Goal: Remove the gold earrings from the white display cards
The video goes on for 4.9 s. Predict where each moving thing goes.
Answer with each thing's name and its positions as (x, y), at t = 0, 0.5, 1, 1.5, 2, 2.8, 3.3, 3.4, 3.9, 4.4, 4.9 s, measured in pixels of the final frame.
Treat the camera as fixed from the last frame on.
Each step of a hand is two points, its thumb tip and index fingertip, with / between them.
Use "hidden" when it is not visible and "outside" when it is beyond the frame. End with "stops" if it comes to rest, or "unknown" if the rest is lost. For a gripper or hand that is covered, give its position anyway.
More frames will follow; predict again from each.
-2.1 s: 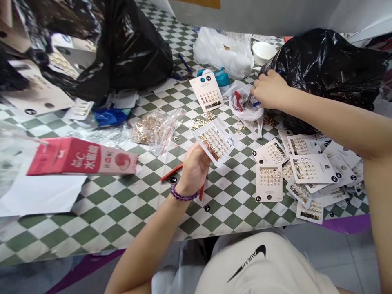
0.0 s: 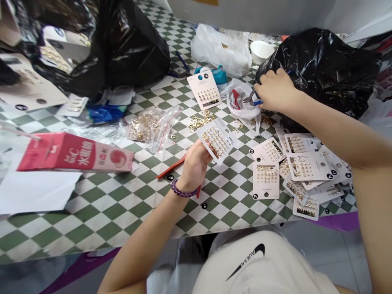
white display card with gold earrings: (217, 140) (217, 140) (217, 139) (214, 138) (212, 136) (214, 136) (205, 129) stops
blue-handled pliers: (257, 100) (252, 99) (261, 104) (252, 113) (254, 97) (264, 167) (257, 168) stops
left hand: (209, 141)/(209, 151) (209, 141)/(211, 148) (210, 141)/(214, 144) (206, 139)/(204, 149) (203, 137)/(202, 149) (211, 148)/(216, 151) (206, 143)/(208, 147) (207, 141)/(207, 148) (203, 141)/(208, 148) (203, 142)/(209, 149) (205, 144)/(211, 148)
right hand: (261, 105)/(260, 91) (255, 100)/(254, 96) (256, 109)/(261, 96) (255, 117)/(250, 101) (257, 104)/(253, 89) (268, 164)/(247, 172) (255, 176)/(255, 157) stops

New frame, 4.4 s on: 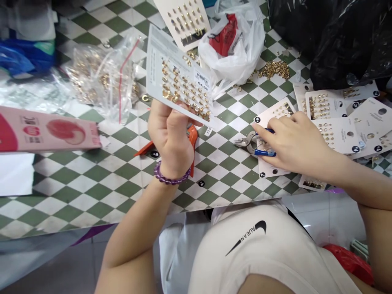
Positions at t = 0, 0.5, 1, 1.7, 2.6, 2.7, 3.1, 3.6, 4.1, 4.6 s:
white display card with gold earrings: (179, 78) (183, 79) (185, 79) (187, 83) (209, 93) (214, 96) (225, 105) (227, 107) (229, 109) (229, 110)
blue-handled pliers: (259, 145) (262, 144) (259, 143) (256, 142) (263, 158) (259, 161) (264, 165) (271, 167) stops
left hand: (180, 103)/(194, 114) (183, 105)/(197, 113) (183, 110)/(198, 109) (187, 112)/(197, 116) (206, 125)/(219, 127) (209, 128)/(220, 133) (217, 139)/(229, 136) unknown
right hand: (260, 152)/(256, 124) (262, 152)/(259, 125) (254, 144)/(262, 130) (254, 144)/(268, 142) (273, 159)/(231, 171) (272, 151)/(231, 183) (258, 150)/(227, 194) (255, 154)/(248, 202) (252, 162)/(233, 205) (254, 158)/(229, 207)

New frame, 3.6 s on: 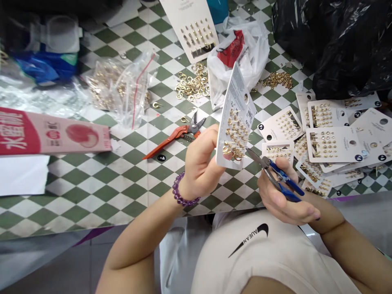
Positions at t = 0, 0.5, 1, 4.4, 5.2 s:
blue-handled pliers: (274, 173) (272, 174) (272, 173) (266, 170) (265, 172)
right hand: (258, 160)/(252, 209) (255, 167)/(235, 212) (257, 164)/(232, 213) (267, 156)/(234, 199) (258, 150)/(258, 199)

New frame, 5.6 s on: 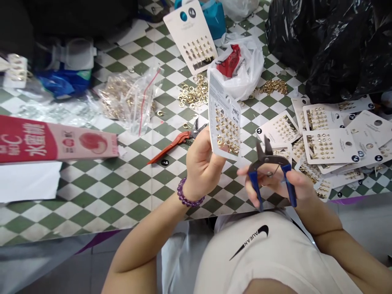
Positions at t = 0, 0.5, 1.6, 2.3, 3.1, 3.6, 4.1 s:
white display card with gold earrings: (224, 117) (216, 114) (221, 116) (223, 116) (221, 116) (224, 115) (220, 115)
blue-handled pliers: (269, 167) (255, 158) (256, 158) (254, 162) stops
left hand: (221, 146)/(230, 147) (227, 149)/(233, 144) (229, 147)/(234, 147) (230, 146)/(237, 140) (229, 147)/(234, 144) (229, 147)/(237, 143) (228, 147)/(235, 140)
right hand: (280, 177)/(234, 176) (247, 176)/(244, 145) (248, 173)/(244, 147) (248, 178)/(242, 149) (249, 178)/(241, 148) (249, 175)/(242, 148) (248, 179)/(241, 148)

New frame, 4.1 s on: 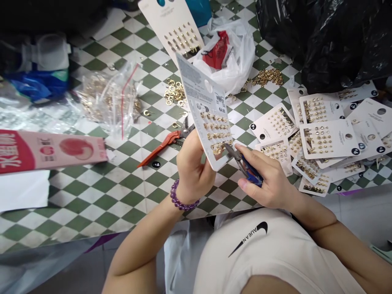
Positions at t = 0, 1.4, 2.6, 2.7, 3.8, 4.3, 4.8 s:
white display card with gold earrings: (206, 113) (205, 111) (215, 112) (215, 113) (132, 106) (196, 131) (212, 128)
blue-handled pliers: (243, 163) (246, 160) (247, 161) (254, 159) (225, 166) stops
left hand: (217, 147)/(224, 139) (219, 146)/(225, 146) (220, 144)/(229, 143) (216, 143)/(225, 144) (131, 136)/(161, 132) (169, 125)/(183, 150) (206, 128)/(206, 142)
right hand: (241, 179)/(233, 146) (242, 178)/(234, 145) (244, 176)/(237, 144) (248, 175)/(243, 140) (234, 60)/(224, 62) (228, 72)/(228, 77) (222, 75)/(226, 76)

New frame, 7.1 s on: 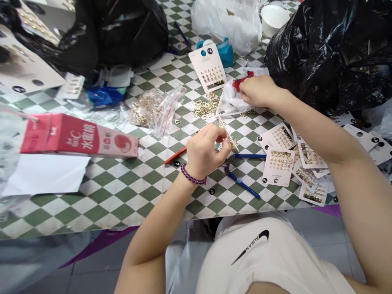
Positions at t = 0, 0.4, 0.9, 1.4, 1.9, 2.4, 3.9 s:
white display card with gold earrings: (228, 133) (227, 134) (241, 146) (245, 159) (248, 167) (248, 167) (250, 165)
left hand: (224, 138)/(224, 142) (223, 138)/(220, 147) (236, 149)/(235, 155) (238, 160)/(239, 167) (243, 166)/(243, 172) (243, 167)/(242, 174) (248, 165)/(245, 169)
right hand: (243, 96)/(244, 96) (250, 102)/(255, 111) (255, 150)/(250, 150) (254, 159)/(251, 160) (256, 166)/(254, 171) (256, 167)/(255, 173) (257, 165)/(255, 167)

